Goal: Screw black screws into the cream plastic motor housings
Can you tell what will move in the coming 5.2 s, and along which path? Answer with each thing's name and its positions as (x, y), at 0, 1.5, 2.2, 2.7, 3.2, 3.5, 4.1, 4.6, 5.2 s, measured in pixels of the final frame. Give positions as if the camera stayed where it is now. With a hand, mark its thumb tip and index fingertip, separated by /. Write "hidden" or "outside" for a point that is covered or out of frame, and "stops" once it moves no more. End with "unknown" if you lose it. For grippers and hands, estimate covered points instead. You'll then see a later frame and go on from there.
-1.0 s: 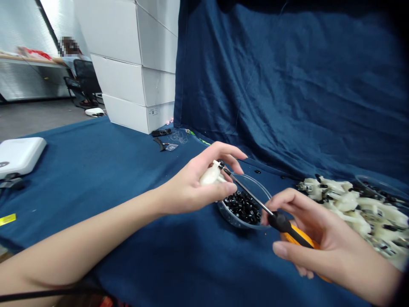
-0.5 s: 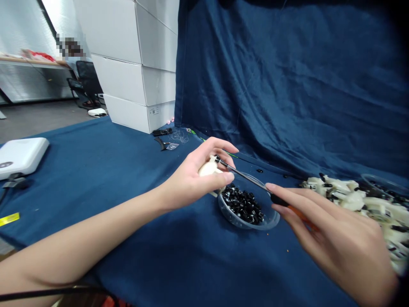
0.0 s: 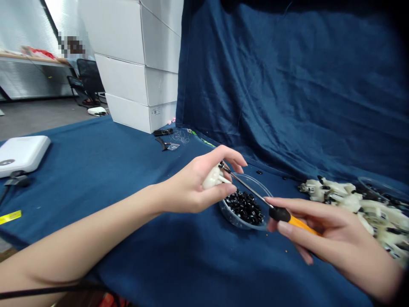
cream plastic motor housing: (214, 177) (216, 175) (221, 186) (205, 174) (213, 180) (228, 201) (230, 213) (229, 217) (234, 209)
orange and black screwdriver: (279, 214) (285, 197) (291, 178) (277, 202) (304, 176) (304, 188) (289, 206) (285, 208) (295, 215)
small black screw: hidden hidden hidden hidden (271, 178) (263, 181) (252, 195) (246, 201) (250, 202)
left hand: (241, 198)/(246, 171) (245, 202)/(247, 169) (238, 196)/(245, 169) (221, 160)/(209, 160) (234, 169)/(222, 161) (252, 180)/(251, 185) (248, 183)/(268, 210) (256, 191)/(253, 200) (267, 221)/(256, 201)
right hand: (274, 222)/(258, 202) (285, 209)/(282, 185) (282, 184)/(283, 175) (264, 220)/(259, 211) (270, 173)/(275, 181) (262, 181)/(260, 179) (251, 197)/(250, 195) (248, 204)/(246, 202) (250, 209)/(252, 206)

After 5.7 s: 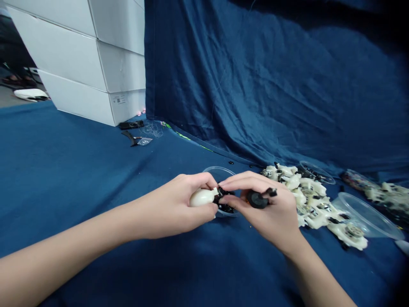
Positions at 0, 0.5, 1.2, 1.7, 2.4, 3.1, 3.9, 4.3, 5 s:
cream plastic motor housing: (204, 199) (202, 214) (189, 180) (187, 175) stops
orange and black screwdriver: (258, 200) (251, 202) (249, 182) (237, 188) (237, 190) stops
small black screw: (220, 192) (215, 191) (196, 159) (192, 155) (194, 156) (194, 157) (195, 153) stops
left hand: (220, 211)/(219, 206) (221, 183)/(213, 206) (202, 157)/(201, 168) (196, 153)/(196, 162) (199, 152)/(198, 163) (200, 155)/(198, 164) (200, 148)/(199, 159) stops
right hand: (222, 198)/(222, 194) (219, 194)/(216, 193) (234, 182)/(235, 163) (239, 197)/(224, 179) (243, 198)/(224, 182) (247, 199)/(225, 183) (237, 199)/(225, 179) stops

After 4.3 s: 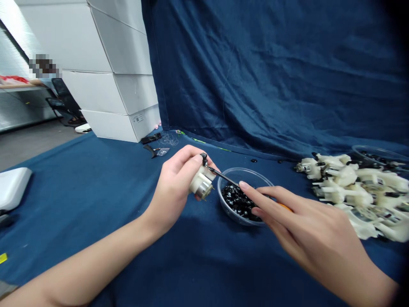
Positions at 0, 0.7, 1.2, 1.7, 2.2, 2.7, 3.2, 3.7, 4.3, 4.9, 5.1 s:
orange and black screwdriver: (262, 197) (263, 197) (264, 197) (262, 195) (266, 195) (266, 200) (264, 201) (281, 212) (273, 194) (276, 212) (274, 202)
small black screw: (204, 159) (205, 159) (205, 160) (208, 161) (211, 165) (211, 165) (210, 165) (218, 172) (210, 164) (214, 168) (211, 163)
left hand: (207, 153)/(210, 164) (209, 154)/(210, 166) (208, 156)/(212, 168) (224, 174)/(222, 158) (227, 180)/(227, 162) (229, 180)/(226, 160) (228, 178)/(225, 161) (230, 190)/(234, 165) (226, 175)/(222, 160) (230, 186)/(229, 164) (226, 174)/(222, 158)
right hand: (263, 206)/(240, 185) (266, 206)/(242, 186) (267, 207)/(242, 186) (268, 206)/(244, 184) (271, 204)/(249, 186) (268, 208)/(247, 186) (268, 207)/(247, 187) (275, 218)/(254, 193) (278, 201)/(260, 183) (270, 219)/(254, 201) (265, 212)/(265, 193)

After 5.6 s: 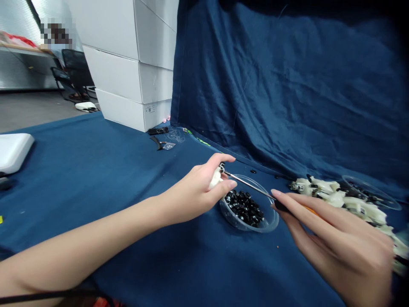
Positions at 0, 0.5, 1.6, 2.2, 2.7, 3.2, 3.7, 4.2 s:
cream plastic motor housing: (216, 177) (217, 181) (211, 168) (210, 168) (210, 167) (210, 165) (213, 166) (208, 163)
orange and black screwdriver: (280, 204) (276, 213) (268, 199) (272, 197) (267, 199) (264, 203) (267, 209) (268, 195)
small black screw: (222, 167) (224, 171) (216, 160) (216, 160) (217, 159) (216, 156) (219, 156) (219, 153)
left hand: (240, 182)/(237, 164) (237, 186)/(238, 164) (236, 169)/(229, 155) (234, 167)/(227, 153) (233, 165)/(226, 149) (233, 166)/(227, 145) (234, 173)/(231, 148) (237, 175)/(228, 155)
right hand: (288, 214)/(277, 195) (272, 222)/(258, 200) (271, 211)/(269, 193) (274, 208)/(272, 191) (267, 208)/(268, 196) (264, 211)/(260, 199) (271, 206)/(265, 232) (272, 206)/(270, 190)

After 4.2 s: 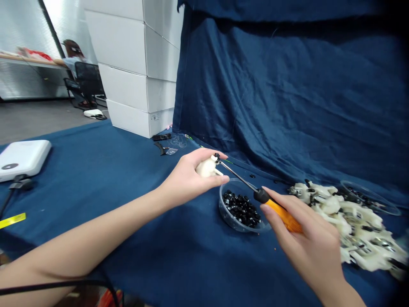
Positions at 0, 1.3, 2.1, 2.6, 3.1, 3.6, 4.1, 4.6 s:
cream plastic motor housing: (208, 167) (214, 170) (215, 171) (214, 169) (214, 168) (213, 171) (213, 171) (215, 174)
orange and black screwdriver: (262, 196) (270, 204) (269, 202) (271, 197) (264, 211) (268, 200) (266, 204) (266, 207)
left hand: (232, 177)/(225, 160) (237, 181)/(227, 166) (234, 182)/(227, 163) (236, 179)/(229, 163) (234, 184)/(228, 160) (233, 184)/(225, 171) (236, 185)/(227, 168) (233, 188)/(222, 174)
right hand: (266, 206)/(263, 191) (279, 220)/(273, 198) (270, 212)/(266, 196) (271, 207)/(271, 193) (267, 205)/(259, 229) (273, 209)/(270, 192) (261, 208)/(264, 202) (265, 215)/(262, 202)

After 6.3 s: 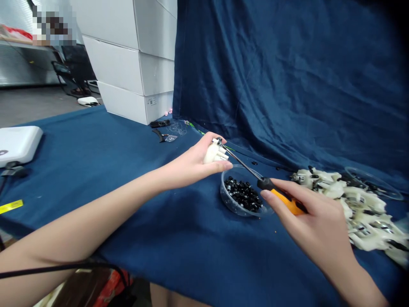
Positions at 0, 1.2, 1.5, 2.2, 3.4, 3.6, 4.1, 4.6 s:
cream plastic motor housing: (215, 153) (186, 224) (188, 224) (193, 218) (203, 219) stops
orange and black screwdriver: (265, 184) (252, 267) (250, 288) outside (277, 306) outside (272, 287) (274, 290)
small black screw: (220, 142) (187, 209) (186, 214) (189, 213) (207, 214) (209, 218) (204, 209) (207, 210)
left hand: (238, 166)/(228, 147) (210, 252)/(202, 220) (203, 253)/(209, 200) (201, 231)/(201, 222) (199, 232)/(214, 207) (199, 233)/(215, 206) (203, 230)/(215, 200) (202, 230)/(216, 204)
right hand: (264, 193)/(266, 186) (260, 286)/(247, 256) outside/(239, 273) outside/(259, 288) outside outside outside/(266, 278) outside/(263, 269)

